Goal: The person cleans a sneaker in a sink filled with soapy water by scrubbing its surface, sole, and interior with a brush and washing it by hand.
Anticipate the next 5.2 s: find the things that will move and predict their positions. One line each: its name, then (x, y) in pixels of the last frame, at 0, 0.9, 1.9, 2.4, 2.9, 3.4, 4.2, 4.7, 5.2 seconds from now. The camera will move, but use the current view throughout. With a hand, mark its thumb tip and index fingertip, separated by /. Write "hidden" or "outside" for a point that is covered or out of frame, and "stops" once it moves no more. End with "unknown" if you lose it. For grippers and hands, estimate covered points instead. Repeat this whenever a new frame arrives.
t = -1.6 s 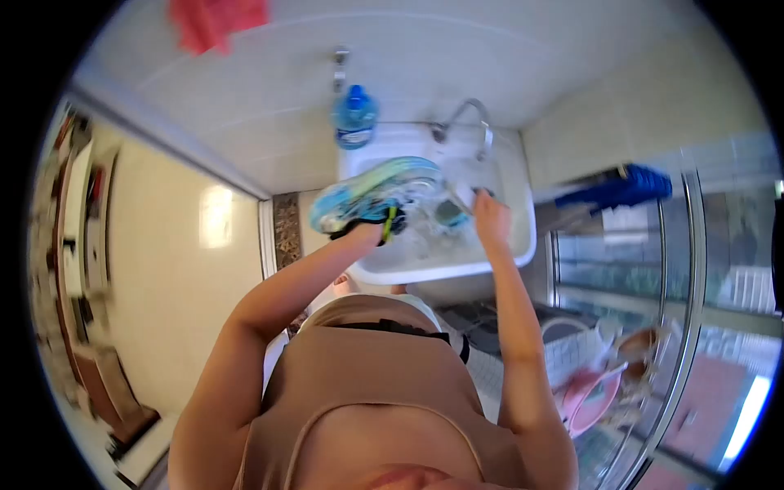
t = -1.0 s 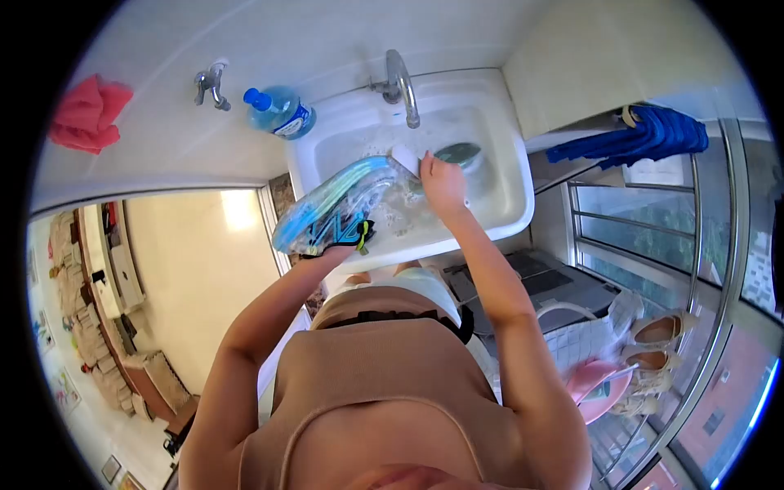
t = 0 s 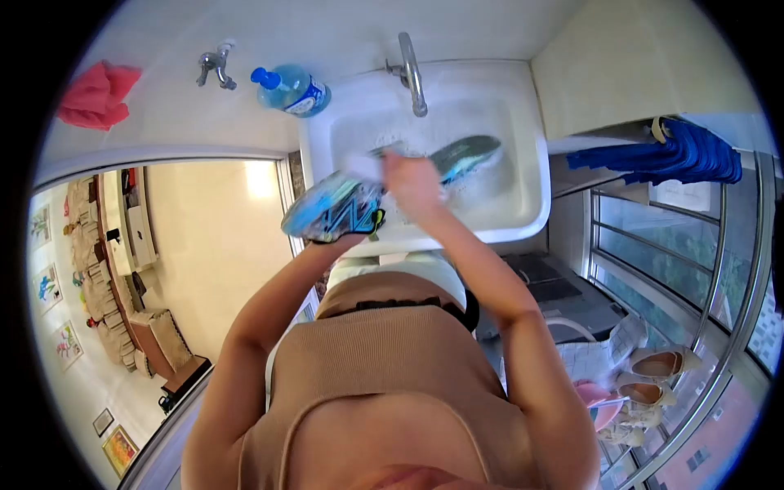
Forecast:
blue and black sneaker: (339, 206) (338, 198) (336, 198) (335, 198) (337, 198) (338, 196) (358, 183) (362, 175) (355, 171)
white scrubbing brush: (366, 168) (393, 154) (351, 167) (371, 167) (370, 172) (337, 177) (369, 149) (398, 169) (381, 185)
left hand: (376, 212)/(369, 204) (367, 208)/(362, 192) (379, 208)/(373, 201) (373, 213)/(370, 203) (371, 216)/(369, 204) (378, 206)/(380, 205) (378, 201)/(377, 195) (365, 169)/(366, 173) (363, 199)/(357, 197)
right hand: (395, 153)/(399, 174) (410, 145)/(414, 167) (376, 149)/(382, 171) (390, 155)/(400, 172) (384, 159)/(394, 170) (356, 158)/(371, 176) (357, 170)/(385, 168) (392, 183)/(402, 170) (383, 186)/(383, 171)

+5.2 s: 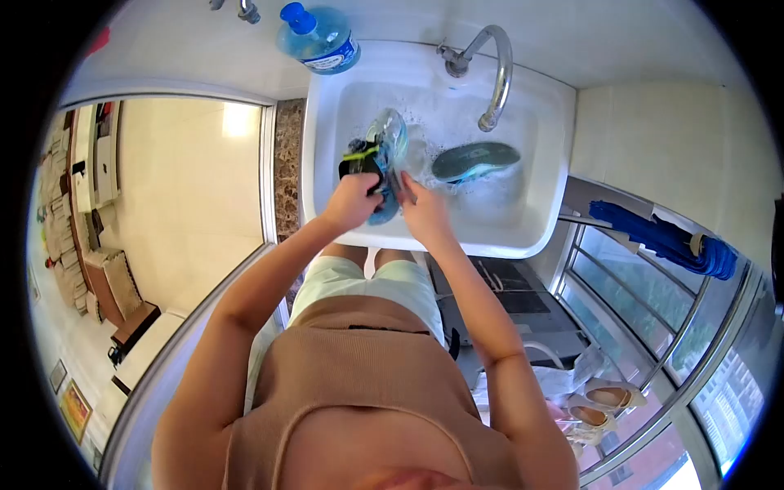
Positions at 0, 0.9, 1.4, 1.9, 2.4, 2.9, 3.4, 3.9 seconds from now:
blue and black sneaker: (377, 159) (369, 147) (391, 162) (385, 145) (379, 148) (386, 144) (391, 143) (393, 154)
white scrubbing brush: (401, 181) (411, 154) (429, 159) (420, 141) (407, 139) (394, 137) (393, 160) hidden
left hand: (380, 195)/(372, 190) (388, 148)/(392, 141) (416, 134)/(410, 133) (364, 125)/(390, 139) (363, 122)/(393, 139) (365, 121)/(398, 136) (370, 118)/(400, 134) (375, 130)/(406, 146)
right hand: (404, 184)/(406, 165) (397, 173)/(405, 171) (421, 170)/(423, 168) (404, 153)/(411, 158) (392, 150)/(395, 147) (398, 153)/(400, 152) (405, 178)/(408, 175) (408, 162)/(411, 152)

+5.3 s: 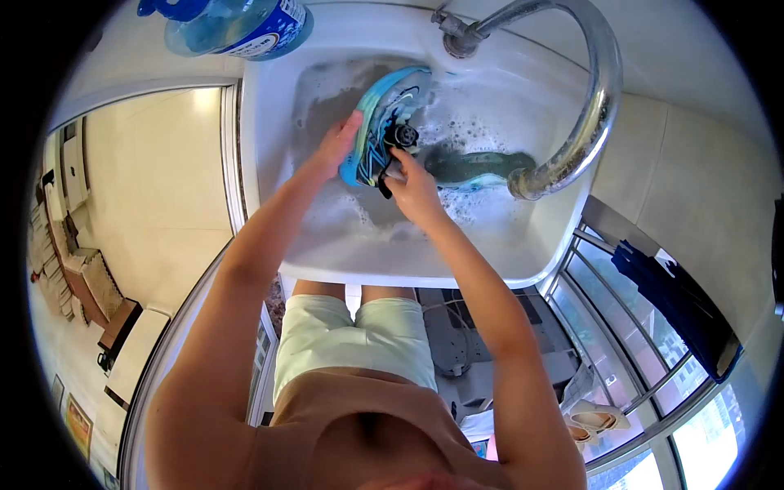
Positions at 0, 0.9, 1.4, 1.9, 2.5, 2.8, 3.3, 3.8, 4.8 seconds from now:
blue and black sneaker: (385, 126) (403, 125) (365, 126) (381, 124) (374, 124) (366, 130) (365, 148) (388, 145) (370, 141)
white scrubbing brush: (394, 173) (400, 204) hidden hidden hidden hidden (435, 183) (443, 120) (426, 124)
left hand: (357, 110)/(369, 121) (385, 101)/(390, 95) (352, 116)/(346, 124) (351, 108)/(358, 124) (356, 114)/(350, 126) (353, 117)/(346, 132) (355, 110)/(375, 138) (364, 167)/(368, 161) (376, 153)/(375, 155)
right hand: (392, 173)/(396, 143) (389, 177)/(395, 190) (384, 173)/(386, 167) (380, 178)/(381, 181) (391, 178)/(389, 168) (383, 161)/(381, 161) (422, 197)/(439, 179) (418, 127)/(460, 128) (416, 144)/(439, 129)

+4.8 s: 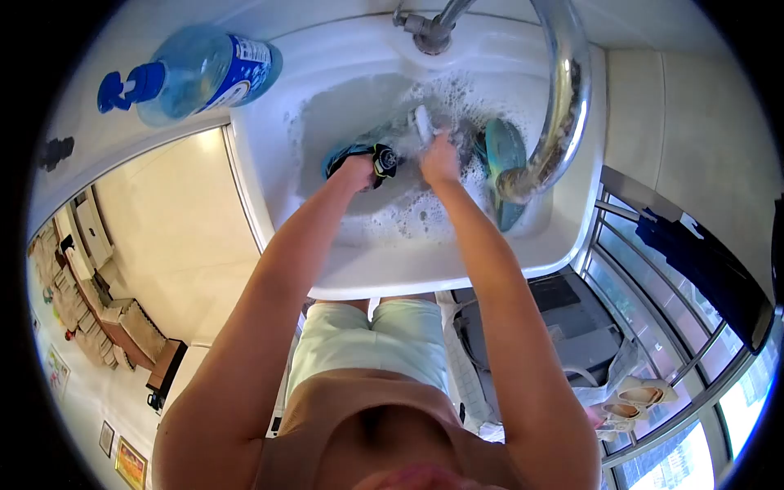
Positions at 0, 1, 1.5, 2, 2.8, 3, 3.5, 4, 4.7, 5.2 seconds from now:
blue and black sneaker: (374, 153) (363, 173) (357, 165) (353, 164) (345, 174) (347, 166) (338, 173) (337, 183) (339, 178) (344, 173)
white scrubbing brush: (424, 126) (405, 139) (393, 153) (388, 144) (389, 143) (381, 155) (372, 141) (378, 140) (434, 135) (377, 158)
left hand: (382, 163)/(382, 165) (370, 151)/(386, 140) (369, 146)/(386, 138) (367, 143)/(383, 139) (357, 151)/(373, 143) (360, 145)/(376, 138) (356, 148)/(370, 139) (353, 160)/(367, 150) (339, 165)/(352, 155) (355, 149)/(371, 145)
right hand: (418, 147)/(438, 128) (408, 172)/(403, 147) (402, 181)/(401, 155) (403, 171)/(405, 146) (392, 165)/(403, 144) (388, 164)/(400, 142) (387, 146)/(399, 131) (387, 152)/(398, 133) (427, 146)/(438, 132) (390, 172)/(394, 147)

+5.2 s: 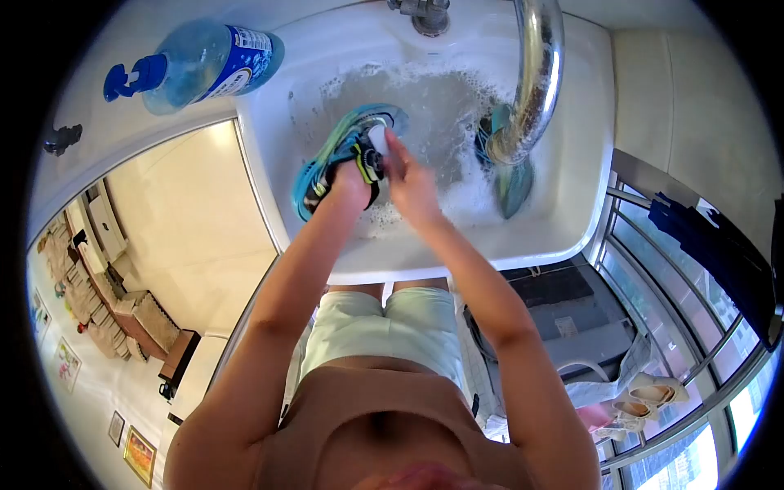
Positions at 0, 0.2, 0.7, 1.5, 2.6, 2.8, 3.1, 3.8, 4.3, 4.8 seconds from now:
blue and black sneaker: (347, 156) (351, 158) (341, 169) (342, 168) (337, 169) (340, 172) (338, 172) (364, 144) (369, 133) (371, 130)
white scrubbing brush: (380, 140) (394, 126) (396, 117) hidden (367, 136) (398, 121) (377, 133) (436, 135) (452, 127) (378, 121)
left hand: (357, 131)/(374, 128) (364, 132)/(380, 127) (358, 140)/(372, 132) (346, 148)/(361, 141) (353, 143)/(371, 139) (351, 145)/(369, 140) (352, 148)/(371, 145) (393, 159)/(392, 164) (399, 137)/(387, 144) (385, 144)/(389, 137)
right hand: (392, 154)/(397, 129) (402, 144)/(407, 121) (394, 134)/(403, 113) (431, 129)/(441, 114) (389, 143)/(398, 121) (394, 136)/(404, 117) (392, 145)/(401, 124) (416, 149)/(437, 153) (443, 150)/(458, 137) (399, 137)/(396, 116)

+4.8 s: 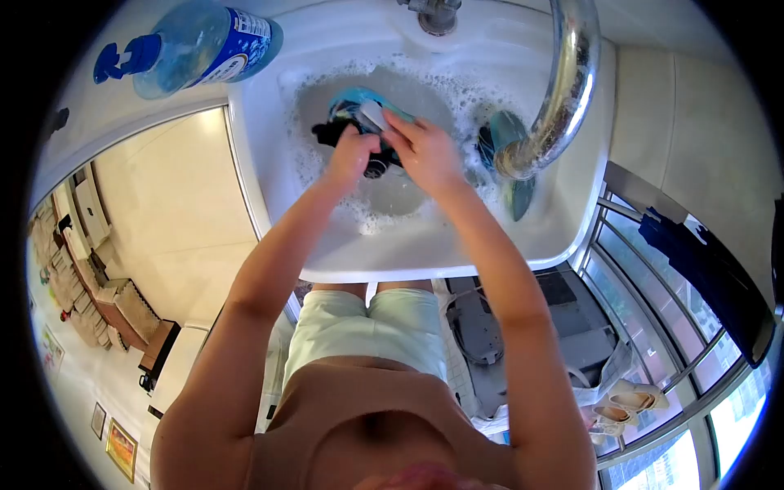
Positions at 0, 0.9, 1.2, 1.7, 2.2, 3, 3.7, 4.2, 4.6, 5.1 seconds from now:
blue and black sneaker: (365, 126) (381, 139) (377, 141) (385, 172) (382, 144) (375, 165) (368, 167) (378, 139) (379, 141) (396, 128)
white scrubbing brush: (374, 118) (393, 101) (401, 118) (408, 110) (442, 162) (394, 100) (386, 113) (456, 121) (424, 98) (429, 147)
left hand: (379, 141)/(384, 135) (376, 143)/(375, 107) (376, 145)/(375, 111) (383, 175)/(389, 168) (381, 178)/(392, 167) (370, 176)/(372, 165) (371, 183)/(371, 170) (371, 177)/(372, 164) (383, 169)/(390, 159) (388, 164)/(394, 157)
right hand: (395, 135)/(393, 114) (404, 124)/(409, 101) (405, 138)/(412, 115) (416, 122)/(422, 106) (409, 181)/(428, 158) (398, 125)/(405, 104) (392, 125)/(398, 108) (452, 133)/(469, 122) (423, 118)/(442, 96) (405, 158)/(443, 139)

